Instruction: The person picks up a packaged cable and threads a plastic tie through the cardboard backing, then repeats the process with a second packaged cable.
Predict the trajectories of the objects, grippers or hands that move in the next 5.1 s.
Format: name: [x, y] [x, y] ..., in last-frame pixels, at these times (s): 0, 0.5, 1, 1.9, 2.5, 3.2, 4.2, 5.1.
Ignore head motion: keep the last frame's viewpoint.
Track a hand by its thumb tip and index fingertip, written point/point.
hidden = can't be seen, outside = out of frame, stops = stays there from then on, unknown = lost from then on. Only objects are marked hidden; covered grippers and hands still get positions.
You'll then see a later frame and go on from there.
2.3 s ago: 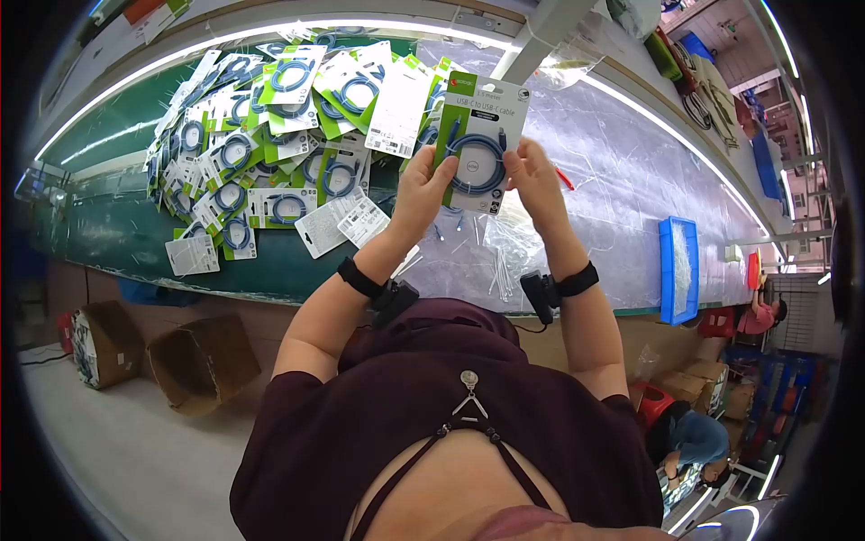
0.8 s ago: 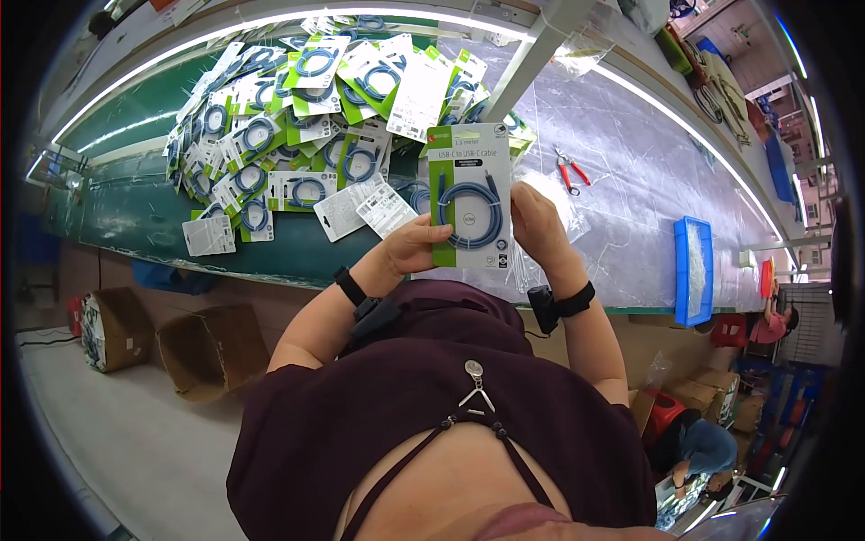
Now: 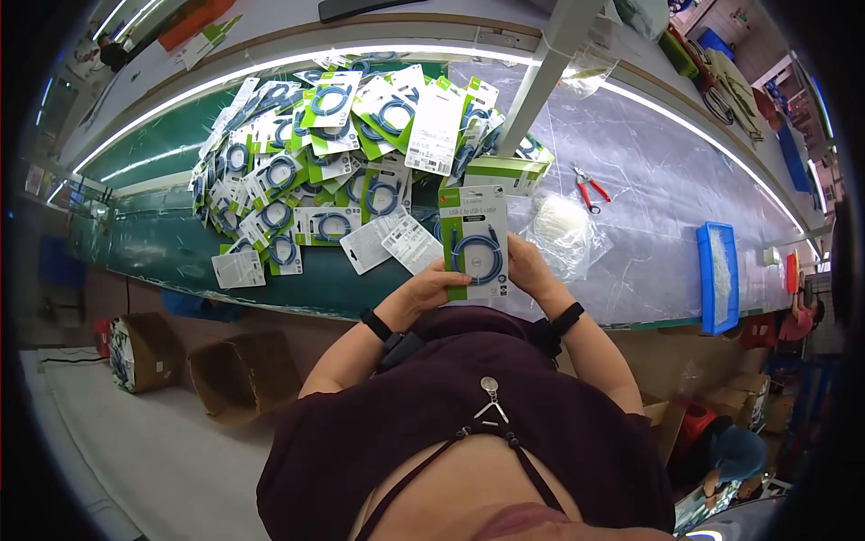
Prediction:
packaged blue cable on green-white card: [474, 243] [481, 256] [386, 130] [437, 126] stops
green-white cardboard backing card: [506, 172] [506, 172] [506, 172] [506, 172] [506, 172] [506, 172] [533, 167] [552, 176]
coiled blue cable: hidden hidden [454, 233] [454, 233] [454, 233] [461, 232] [589, 246] [561, 207]
left hand: [469, 282]/[483, 263] [469, 293]/[488, 274] [380, 145]/[376, 135] [400, 246]/[395, 251] [418, 266]/[415, 273] [455, 228]/[451, 229] [520, 157]/[521, 156] [522, 183]/[543, 177]
right hand: [498, 251]/[491, 235] [494, 260]/[486, 249] [520, 265]/[519, 265] [483, 230]/[481, 224] [430, 159]/[419, 144] [472, 233]/[479, 224] [604, 244]/[600, 230] [567, 173]/[571, 171]

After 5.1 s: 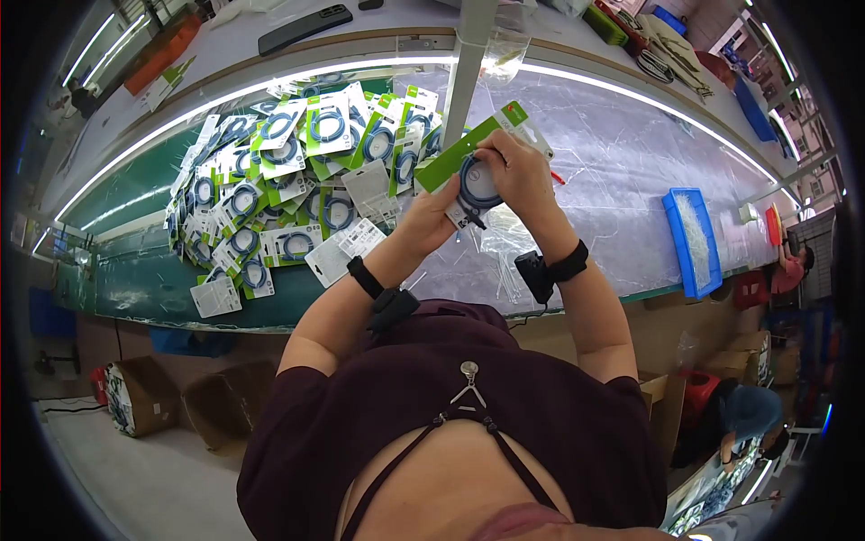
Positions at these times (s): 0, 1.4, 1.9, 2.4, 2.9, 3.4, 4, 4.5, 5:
green-white cardboard backing card: [480, 160] [468, 167] [462, 167] [450, 183] [460, 189] [455, 182] [457, 184] [452, 181] [450, 177]
coiled blue cable: [480, 181] [460, 184] [468, 167] [454, 184] [461, 188] [454, 187] [460, 187] [460, 180] [457, 171]
left hand: [447, 169]/[470, 161] [446, 182]/[453, 169] [438, 186]/[455, 179] [446, 195]/[449, 184] [449, 198]/[454, 185] [435, 185]/[449, 178] [438, 186]/[456, 178] [433, 180]/[450, 173] [418, 171]/[442, 168]
right hand: [484, 151]/[488, 148] [465, 207]/[448, 163] [469, 192]/[466, 148] [473, 212]/[465, 183] [475, 218]/[465, 196] [470, 217]/[470, 201] [477, 210]/[476, 192] [473, 205]/[473, 187] [473, 187]/[470, 171]

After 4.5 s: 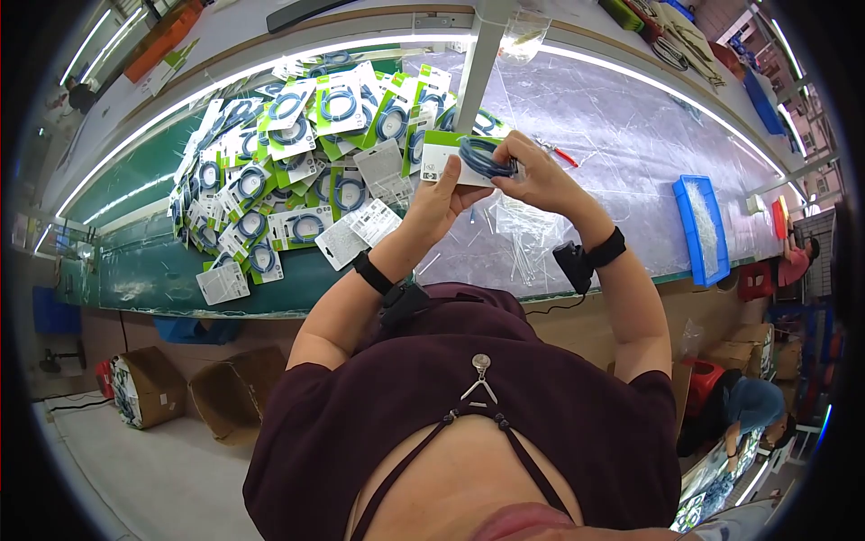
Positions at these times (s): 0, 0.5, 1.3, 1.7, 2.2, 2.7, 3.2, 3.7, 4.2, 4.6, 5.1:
green-white cardboard backing card: [473, 160] [470, 155] [457, 144] [460, 146] [453, 144] [456, 150] [458, 153] [459, 150] [456, 161] [452, 174] [468, 181]
coiled blue cable: [485, 157] [484, 148] [471, 145] [472, 146] [463, 145] [456, 151] [453, 152] [463, 145] [459, 154] [446, 164] [464, 173]
left hand: [457, 158]/[473, 151] [441, 148]/[464, 146] [463, 162]/[468, 147] [472, 171]/[471, 152] [456, 166]/[457, 148] [448, 159]/[455, 150] [447, 159]/[455, 152] [457, 169]/[457, 152] [453, 172]/[453, 159] [439, 177]/[440, 170] [452, 185]/[454, 181]
right hand: [497, 183]/[497, 165] [498, 165]/[494, 149] [488, 167]/[484, 155] [483, 166]/[480, 157] [485, 169]/[476, 165] [490, 172]/[487, 159] [489, 182]/[483, 172] [488, 172]/[478, 164] [494, 174]/[493, 161] [524, 259]/[529, 259] [511, 261]/[516, 258]

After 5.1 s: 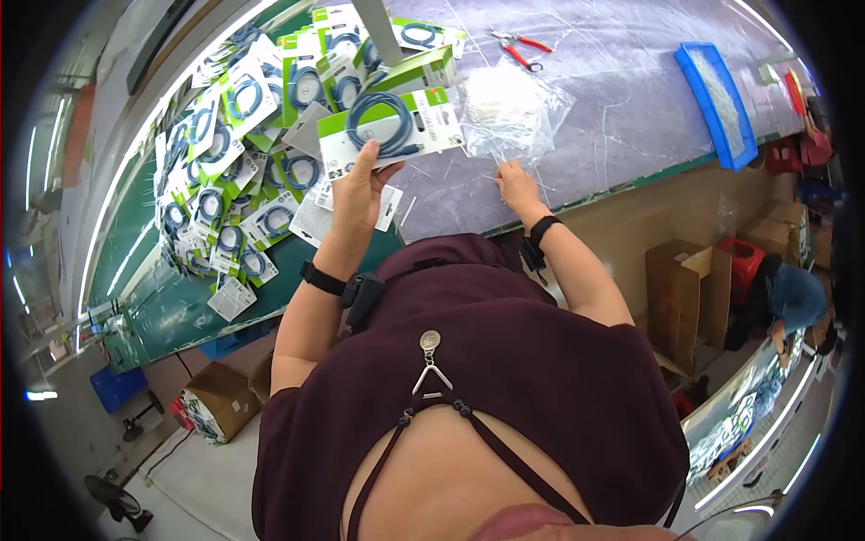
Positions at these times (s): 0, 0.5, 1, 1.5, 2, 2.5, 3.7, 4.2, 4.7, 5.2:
green-white cardboard backing card: [389, 131] [401, 101] [392, 107] [377, 112] [358, 91] [353, 58] [375, 89] [384, 90] [358, 98] [322, 106]
coiled blue cable: [380, 123] [379, 97] [378, 91] [369, 95] [327, 78] [311, 67] [339, 77] [352, 77] [334, 86] [326, 105]
white plastic zip tie: [499, 165] [507, 153] [389, 133] [382, 135] [369, 221] [346, 156] hidden hidden hidden [335, 154]
left hand: [369, 145]/[373, 137] [364, 121]/[374, 116] [374, 124]/[379, 105] [368, 127]/[371, 105] [315, 116]/[328, 100] [296, 111]/[320, 91] [341, 120]/[337, 101] [347, 121]/[355, 108] [338, 128]/[339, 107] [327, 145]/[316, 126]
right hand: [497, 183]/[502, 178] [510, 157]/[514, 154] [425, 137]/[416, 139] [413, 142]/[406, 143] [392, 220]/[394, 221] [371, 146]/[374, 155] [401, 138]/[400, 129] [415, 127]/[413, 100] [424, 160]/[418, 135] [363, 158]/[333, 141]

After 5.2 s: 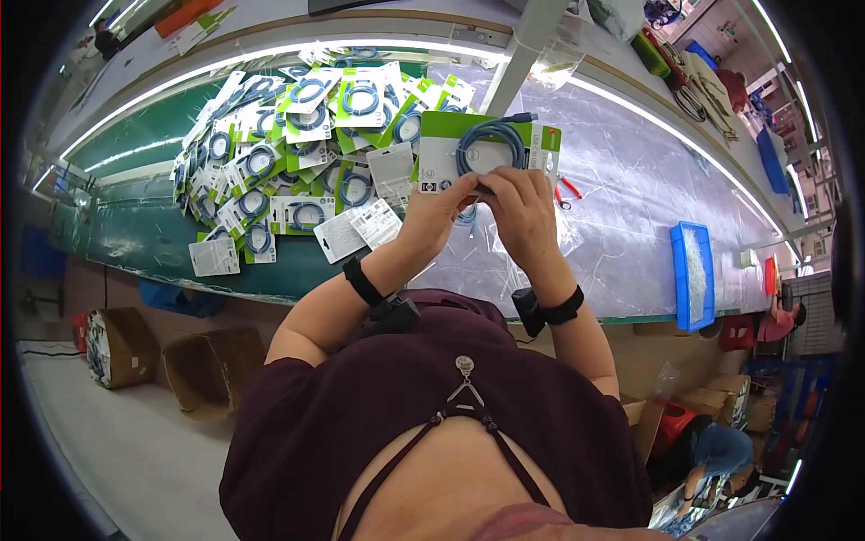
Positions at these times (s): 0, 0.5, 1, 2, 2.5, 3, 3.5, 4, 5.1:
green-white cardboard backing card: [488, 153] [493, 153] [532, 203] [540, 164] [559, 206] [558, 215] [562, 219] [547, 207] [506, 125]
coiled blue cable: [491, 154] [494, 153] [562, 220] [561, 198] [588, 259] [582, 271] [577, 264] [571, 258] [515, 132]
white plastic zip tie: [478, 187] [487, 185] hidden hidden hidden hidden hidden hidden [526, 153]
left hand: [471, 178]/[466, 161] [472, 180]/[478, 165] [502, 217]/[517, 191] [512, 201]/[514, 160] [503, 209]/[520, 200] [509, 233]/[522, 210] [506, 227]/[530, 217] [501, 220]/[525, 198] [493, 152]/[490, 129]
right hand: [490, 201]/[488, 178] [501, 196]/[499, 191] [508, 204]/[517, 193] [507, 203]/[534, 175] [506, 185]/[486, 170] [497, 201]/[476, 185] [481, 269]/[464, 237] [463, 237]/[459, 221] [537, 171]/[541, 159]

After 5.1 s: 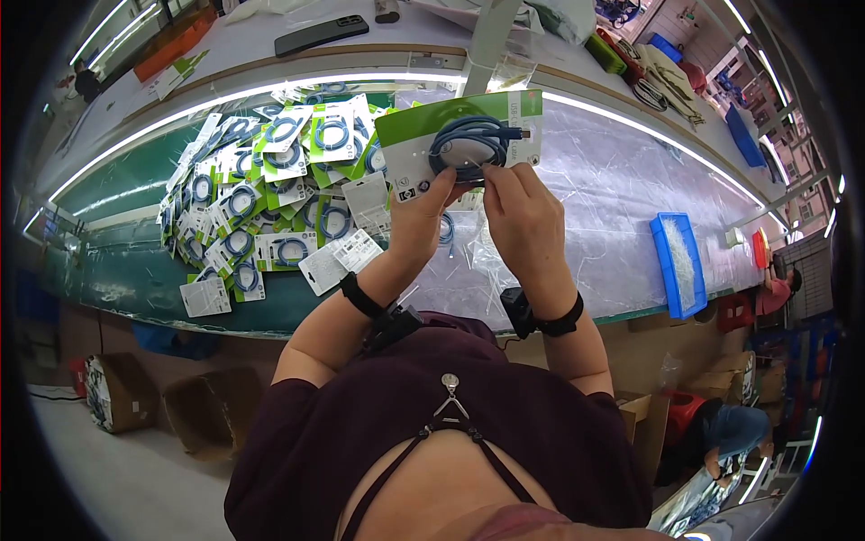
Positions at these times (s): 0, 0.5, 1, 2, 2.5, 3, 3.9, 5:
green-white cardboard backing card: [459, 143] [463, 141] [463, 145] [467, 158] [475, 173] [476, 168] [466, 168] [476, 192]
coiled blue cable: [469, 149] [477, 149] [478, 154] [464, 161] [474, 176] [473, 171] [469, 168] [476, 192]
white plastic zip tie: [480, 168] [486, 165] [495, 161] [469, 192] [469, 205] [470, 204] [473, 194] [471, 219]
left hand: [451, 171]/[447, 150] [456, 169]/[448, 151] [453, 176]/[450, 173] [446, 180]/[449, 165] [455, 197]/[459, 182] [454, 193]/[457, 178] [446, 188]/[453, 177] [440, 209]/[454, 198]
right hand: [492, 182]/[494, 171] [496, 183]/[494, 170] [492, 187]/[490, 171] [504, 195]/[504, 182] [478, 203]/[478, 180] [482, 202]/[482, 178] [491, 200]/[497, 186] [471, 213]/[475, 192]

